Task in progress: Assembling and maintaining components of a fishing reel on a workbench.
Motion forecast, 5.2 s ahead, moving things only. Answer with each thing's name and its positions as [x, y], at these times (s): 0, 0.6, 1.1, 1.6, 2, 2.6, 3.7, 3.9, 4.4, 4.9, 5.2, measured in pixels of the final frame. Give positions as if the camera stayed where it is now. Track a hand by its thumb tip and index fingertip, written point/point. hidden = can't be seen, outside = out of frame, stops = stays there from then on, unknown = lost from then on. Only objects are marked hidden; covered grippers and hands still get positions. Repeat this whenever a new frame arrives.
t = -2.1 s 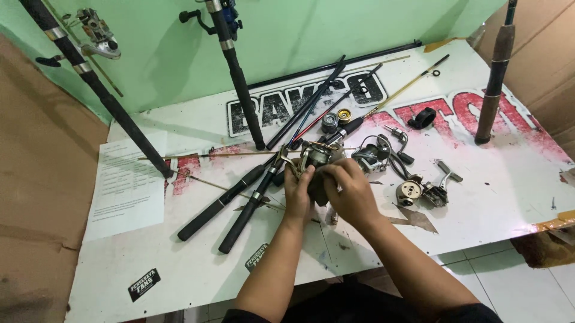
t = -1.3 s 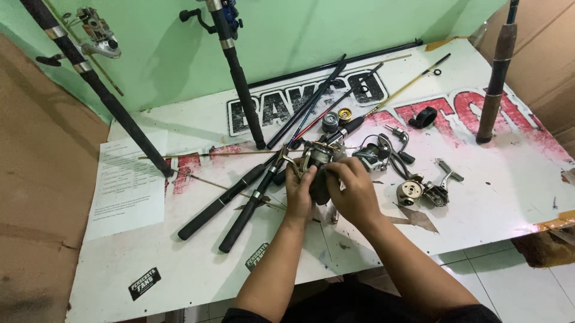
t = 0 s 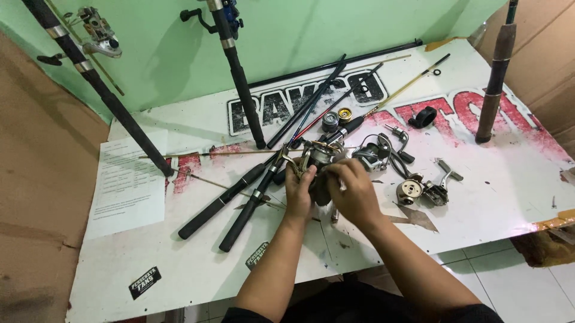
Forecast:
silver and gold spinning reel: [314, 160] [315, 158] [314, 159] [314, 159] [314, 160] [312, 160] [319, 171] [315, 181] [315, 215] [324, 211] [324, 211]
dark gray piece of sandpaper: [322, 184] [322, 181] [321, 181] [321, 183] [319, 184] [320, 184] [325, 199] [330, 208] [332, 243] [344, 239] [345, 236]
left hand: [313, 168]/[304, 159] [312, 167]/[303, 160] [311, 167]/[303, 161] [313, 166]/[305, 162] [314, 167]/[305, 161] [315, 166]/[305, 160] [318, 179]/[307, 172] [320, 193]/[302, 181] [320, 221]/[301, 210] [331, 216]/[313, 207] [331, 214]/[313, 205]
right hand: [331, 174]/[327, 168] [331, 170]/[328, 164] [329, 170]/[327, 163] [330, 169]/[327, 163] [329, 172]/[326, 166] [329, 172]/[326, 166] [336, 183]/[332, 178] [335, 190]/[332, 185] [337, 223]/[332, 222] [350, 216]/[344, 215] [351, 216]/[343, 213]

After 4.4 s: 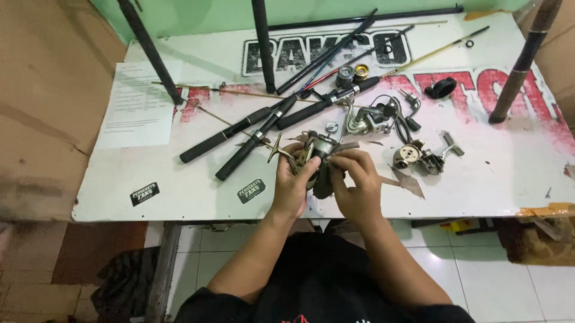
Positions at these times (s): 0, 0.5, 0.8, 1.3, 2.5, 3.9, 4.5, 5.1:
silver and gold spinning reel: [315, 154] [324, 152] [324, 151] [315, 143] [308, 125] stops
dark gray piece of sandpaper: [324, 178] [336, 176] [338, 174] [329, 163] [324, 138] [322, 139] [318, 140] [322, 142]
left hand: [318, 160]/[303, 148] [329, 156]/[314, 147] [329, 154]/[314, 145] [320, 147]/[305, 140] [310, 129]/[299, 117] [311, 129]/[301, 122] stops
right hand: [334, 162]/[329, 158] [346, 157]/[341, 152] [348, 158]/[340, 152] [340, 152]/[332, 145] [330, 129]/[326, 118] [328, 131]/[325, 125] [323, 134]/[319, 128] [328, 137]/[325, 128]

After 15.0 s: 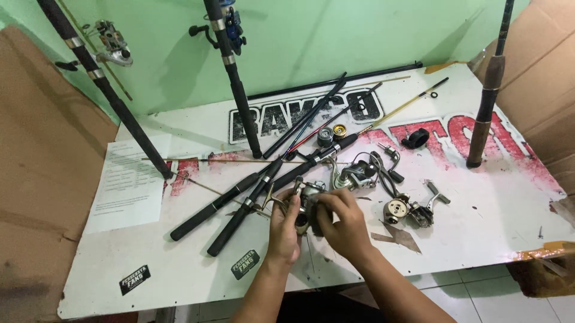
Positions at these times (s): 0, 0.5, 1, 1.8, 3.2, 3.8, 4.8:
silver and gold spinning reel: [305, 199] [309, 197] [310, 196] [310, 197] [309, 201] [310, 202] [304, 211]
dark gray piece of sandpaper: [315, 214] [314, 212] [312, 212] [313, 210] [308, 222] [311, 220] [317, 231]
left hand: [295, 198]/[296, 193] [298, 198]/[303, 189] [299, 198]/[303, 188] [300, 199]/[304, 190] [297, 201]/[297, 195] [300, 204]/[300, 196] [316, 217]/[300, 203]
right hand: [320, 205]/[316, 197] [319, 209]/[316, 198] [318, 209]/[314, 199] [320, 210]/[317, 197] [318, 215]/[313, 211] [317, 215]/[312, 207] [319, 224]/[315, 209]

